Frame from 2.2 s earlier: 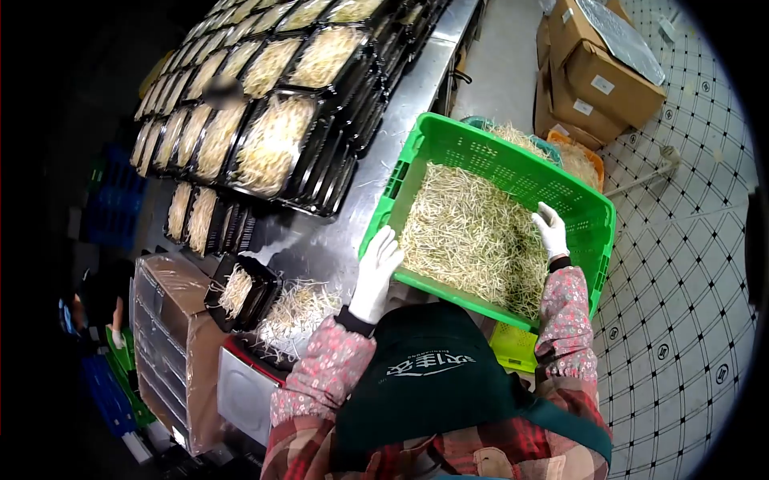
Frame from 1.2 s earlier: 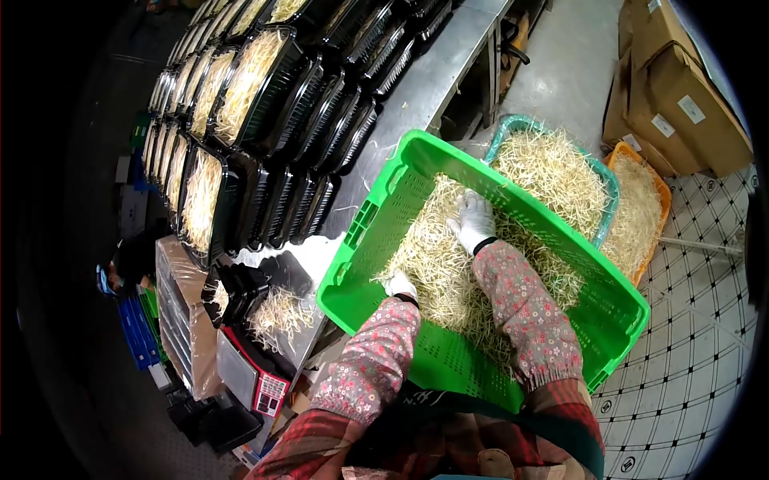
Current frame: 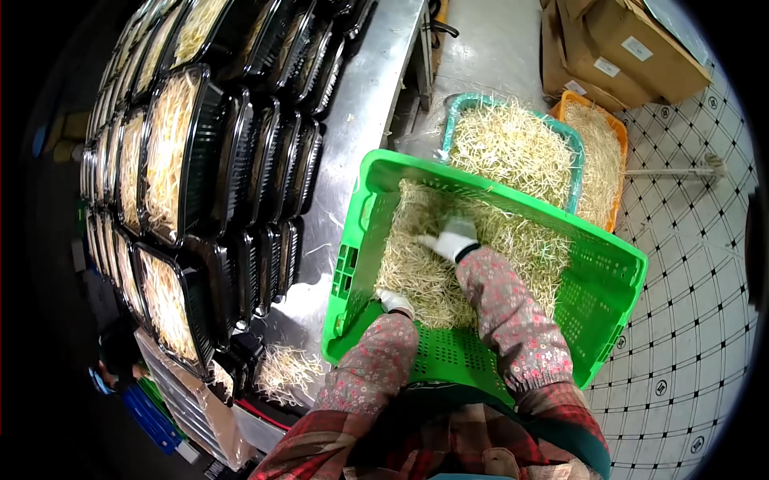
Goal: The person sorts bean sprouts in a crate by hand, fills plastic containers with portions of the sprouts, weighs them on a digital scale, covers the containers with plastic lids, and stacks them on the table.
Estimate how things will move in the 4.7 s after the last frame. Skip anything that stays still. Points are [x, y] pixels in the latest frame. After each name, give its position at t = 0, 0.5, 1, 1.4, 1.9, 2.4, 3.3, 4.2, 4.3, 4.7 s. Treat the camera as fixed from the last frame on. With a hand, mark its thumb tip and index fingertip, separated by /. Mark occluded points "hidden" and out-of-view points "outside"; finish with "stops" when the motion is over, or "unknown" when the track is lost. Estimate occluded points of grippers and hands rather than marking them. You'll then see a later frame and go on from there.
loose pile of bean sprouts: [439, 259] [438, 257] [454, 255] [454, 257] [449, 255] [446, 260] [452, 279] [443, 258] [439, 260] [425, 291]
left hand: [411, 295]/[394, 295] [405, 304]/[391, 295] [405, 262]/[405, 260] [384, 253]/[399, 244] [482, 278]/[482, 250] [457, 252]/[472, 240] [487, 275]/[485, 251] [465, 302]/[466, 288] [462, 305]/[464, 289] [465, 304]/[469, 273]
right hand: [421, 239]/[445, 220] [438, 206]/[456, 200] [483, 227]/[496, 236] [471, 234]/[495, 223] [458, 278]/[468, 266] [425, 255]/[431, 233] [601, 196]/[590, 200] [398, 267]/[399, 260] [402, 267]/[403, 262] [447, 224]/[446, 221]

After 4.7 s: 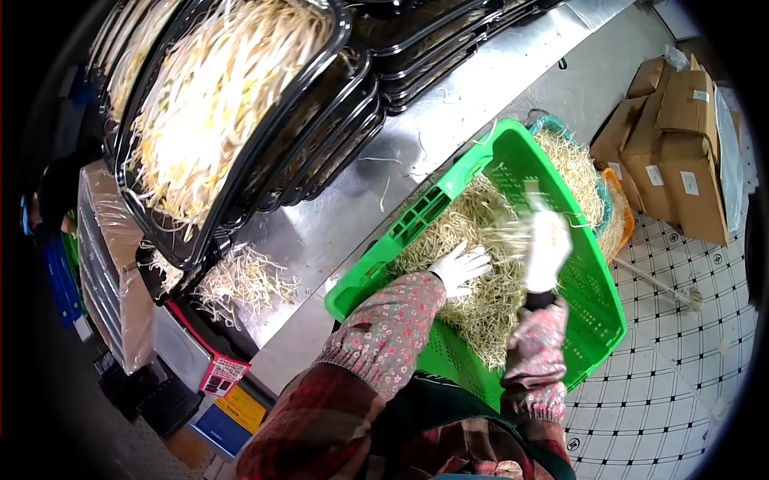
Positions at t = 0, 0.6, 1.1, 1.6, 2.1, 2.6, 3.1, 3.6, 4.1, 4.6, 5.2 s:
loose pile of bean sprouts: [478, 264] [474, 268] [485, 251] [479, 278] [476, 270] [480, 251] [473, 276] [477, 275] [493, 264] [475, 264] [469, 250]
left hand: [469, 292]/[489, 266] [459, 262]/[452, 251] [432, 248]/[409, 249] [425, 248]/[406, 250] [399, 256]/[387, 258] [396, 256]/[385, 258] [380, 249]/[375, 251] [385, 225]/[382, 226] [390, 226]/[387, 230] [407, 225]/[399, 230] [404, 250]/[395, 258]
right hand: [544, 215]/[540, 212] [521, 217]/[524, 206] [423, 234]/[428, 232] [615, 218]/[609, 215] [541, 246]/[544, 235] [415, 254]/[414, 234] [586, 251]/[589, 239] [475, 291]/[464, 270] [437, 310]/[435, 306] [627, 264]/[639, 248] [511, 233]/[511, 233]

